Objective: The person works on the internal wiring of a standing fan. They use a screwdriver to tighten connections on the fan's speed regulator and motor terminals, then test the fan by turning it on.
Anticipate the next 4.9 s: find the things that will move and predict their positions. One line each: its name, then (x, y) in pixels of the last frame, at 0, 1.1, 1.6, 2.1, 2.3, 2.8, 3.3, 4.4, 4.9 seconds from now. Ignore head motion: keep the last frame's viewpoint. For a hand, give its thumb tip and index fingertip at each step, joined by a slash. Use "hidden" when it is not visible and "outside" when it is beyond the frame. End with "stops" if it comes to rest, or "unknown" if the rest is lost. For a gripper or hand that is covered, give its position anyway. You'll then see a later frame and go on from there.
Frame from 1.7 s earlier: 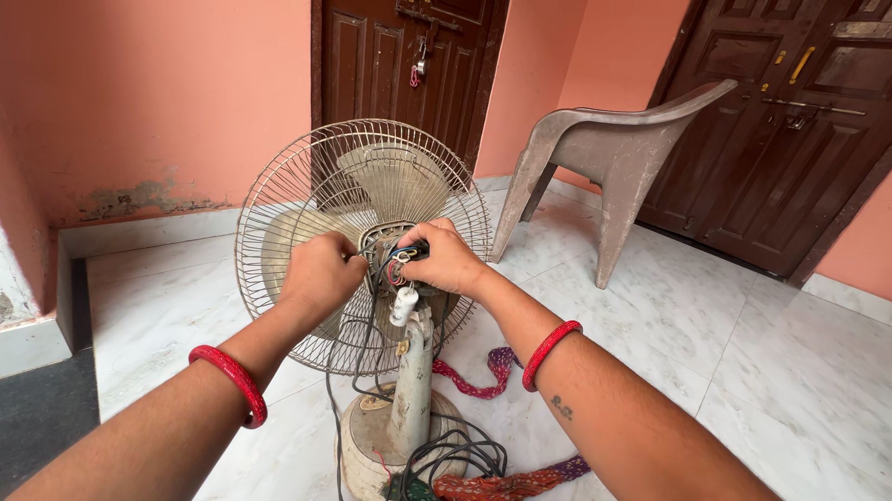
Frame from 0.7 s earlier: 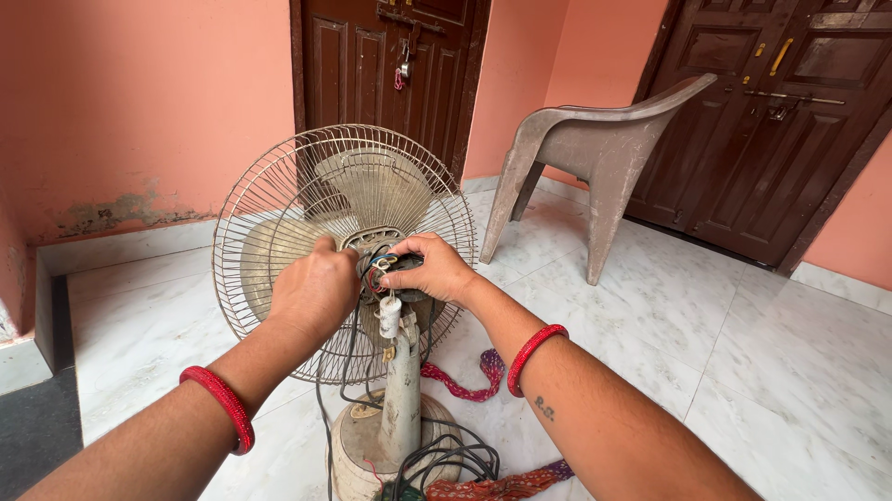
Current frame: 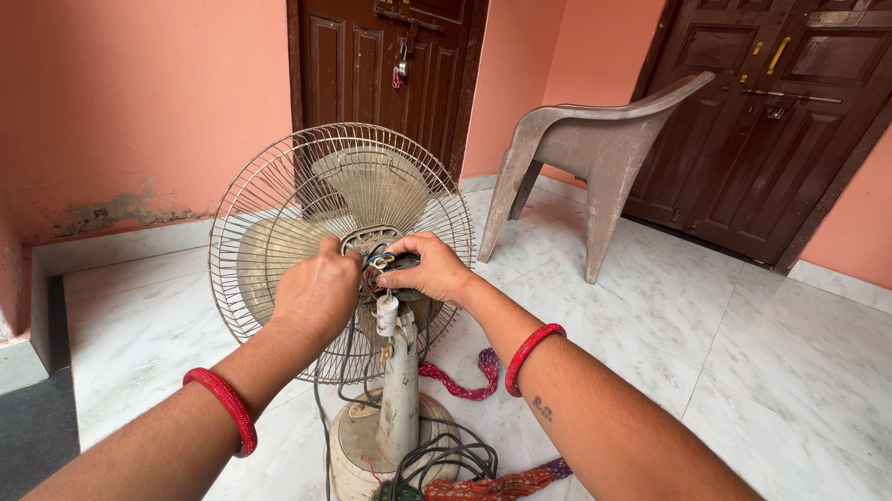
screwdriver with dark handle: hidden hidden hidden hidden hidden hidden hidden (348, 233) (371, 243)
left hand: (343, 278)/(351, 265) (366, 279)/(347, 281) (364, 275)/(368, 285) (338, 278)/(339, 272) (339, 280)/(344, 272) (358, 283)/(350, 276) (361, 282)/(348, 284) (348, 254)/(347, 249) (363, 257)/(364, 252)

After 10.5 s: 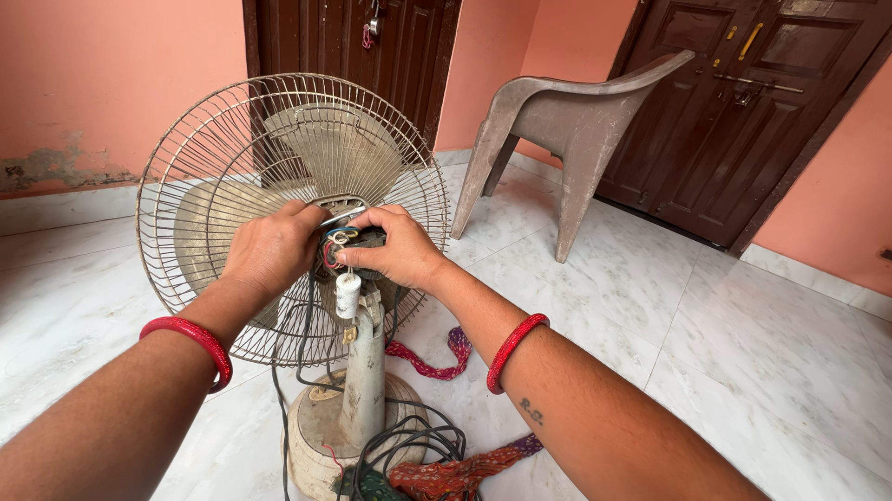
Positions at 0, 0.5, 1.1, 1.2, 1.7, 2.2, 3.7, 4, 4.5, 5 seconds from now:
screwdriver with dark handle: (336, 218) (335, 220) (334, 220) (335, 222) (338, 217) (338, 210) hidden (298, 220) (288, 184) (308, 195)
left hand: (323, 236)/(325, 222) (323, 236)/(322, 220) (323, 238)/(322, 218) (323, 238)/(324, 221) (322, 235)/(324, 218) (324, 230)/(322, 219) (296, 247)/(293, 233) (289, 229)/(287, 219) (310, 200)/(294, 174) (324, 210)/(309, 189)

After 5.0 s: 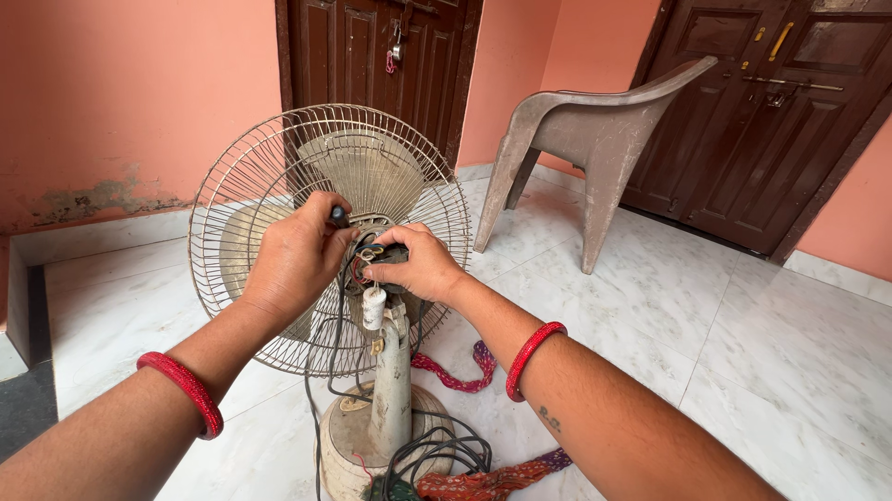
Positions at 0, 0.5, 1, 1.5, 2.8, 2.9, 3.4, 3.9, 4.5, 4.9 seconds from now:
screwdriver with dark handle: (339, 217) (342, 219) (357, 232) (355, 228) (339, 233) (341, 236) (344, 237) (364, 246) (348, 238) (344, 233)
left hand: (353, 230)/(340, 212) (355, 232)/(340, 214) (362, 245)/(356, 224) (358, 240)/(358, 226) (345, 246)/(345, 226) (347, 250)/(347, 229) (348, 249)/(347, 229) (359, 258)/(364, 236) (358, 249)/(337, 237) (355, 243)/(342, 230)

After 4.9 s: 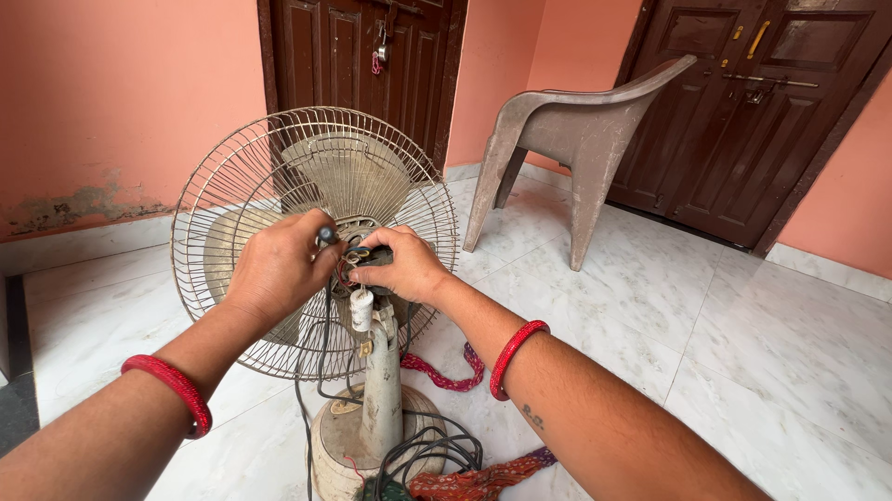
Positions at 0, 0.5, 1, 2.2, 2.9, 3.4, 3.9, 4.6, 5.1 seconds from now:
left hand: (340, 246)/(327, 234) (325, 243)/(328, 230) (335, 244)/(334, 230) (342, 255)/(321, 244) (344, 241)/(311, 248) (328, 242)/(333, 232) (330, 252)/(339, 240) stops

